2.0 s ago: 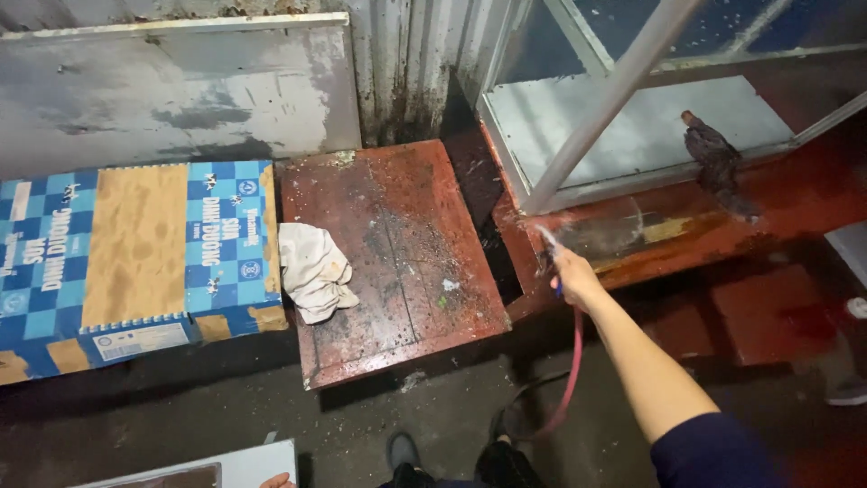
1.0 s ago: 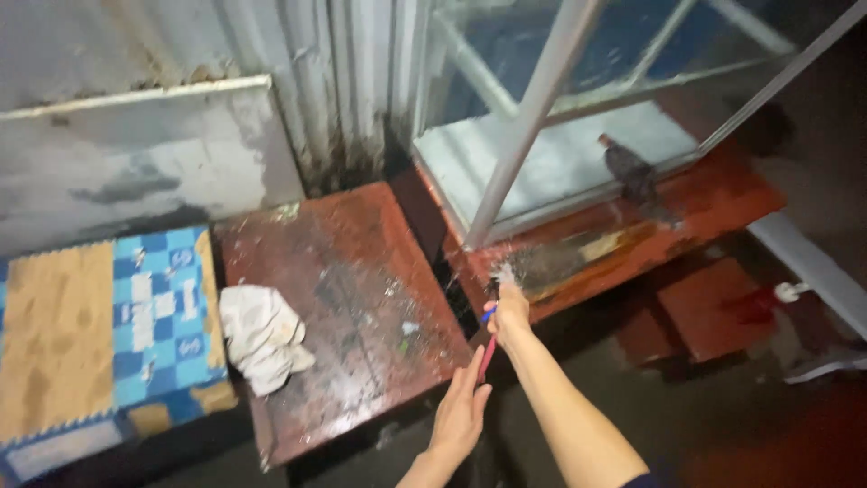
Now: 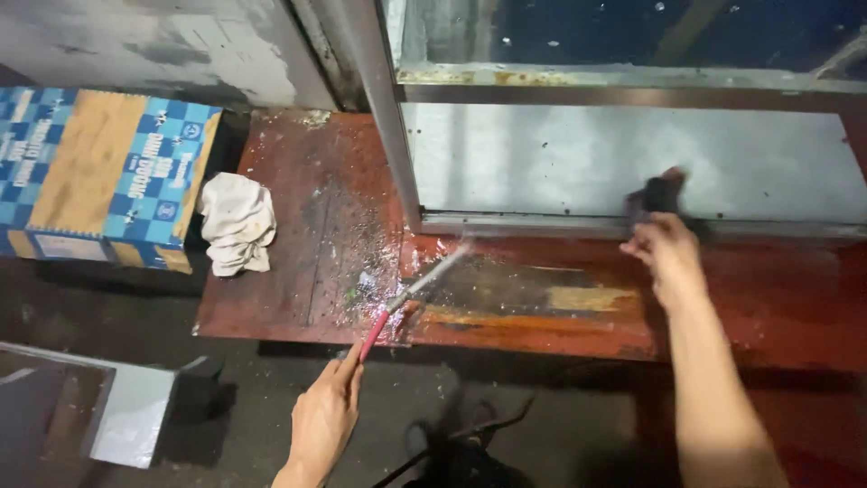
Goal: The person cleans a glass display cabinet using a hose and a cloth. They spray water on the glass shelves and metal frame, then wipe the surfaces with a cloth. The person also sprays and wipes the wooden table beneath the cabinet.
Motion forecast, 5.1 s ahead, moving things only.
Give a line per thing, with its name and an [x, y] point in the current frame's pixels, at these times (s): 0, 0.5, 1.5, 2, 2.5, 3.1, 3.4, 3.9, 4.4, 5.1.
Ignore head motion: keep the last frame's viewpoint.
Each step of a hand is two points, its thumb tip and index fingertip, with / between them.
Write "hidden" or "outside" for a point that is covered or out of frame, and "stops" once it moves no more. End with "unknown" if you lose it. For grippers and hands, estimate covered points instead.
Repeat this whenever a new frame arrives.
red water hose with nozzle: [375, 332] [346, 333] [750, 322] outside outside hidden hidden hidden hidden hidden
dark wet cloth: [656, 206] [442, 258] outside [826, 234] hidden hidden hidden hidden hidden outside
left hand: [360, 373]/[358, 339] [333, 374]/[335, 345] [732, 361]/[715, 334] unknown
right hand: [641, 229]/[643, 216] [399, 290]/[389, 259] outside [861, 229]/[825, 233] outside unknown

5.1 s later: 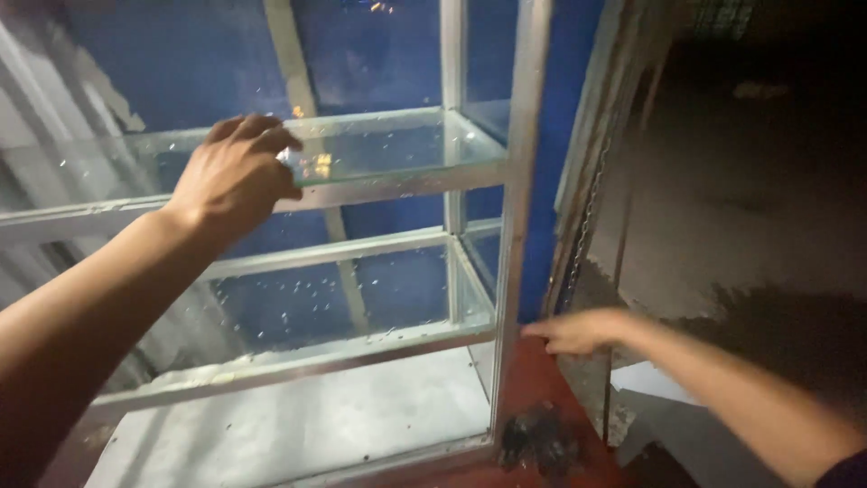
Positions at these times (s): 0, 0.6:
right hand: [550, 340]/[521, 318] [580, 248]/[560, 221]

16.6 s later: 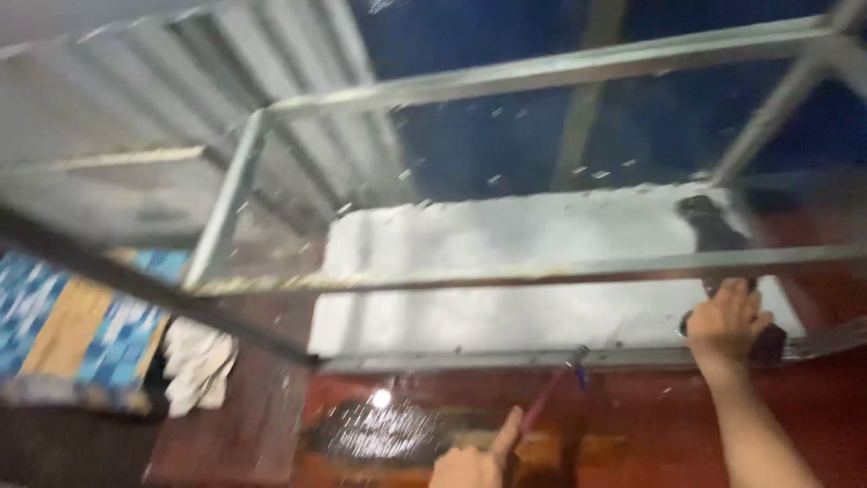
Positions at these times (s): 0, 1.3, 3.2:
red water hose with nozzle: [539, 404] [458, 418] hidden
dark wet cloth: [729, 278] [565, 325] [340, 290]
left hand: [519, 457]/[518, 403] outside/[438, 421] unknown
right hand: [711, 303]/[736, 279] [617, 360]/[607, 350] [243, 192]/[255, 189]

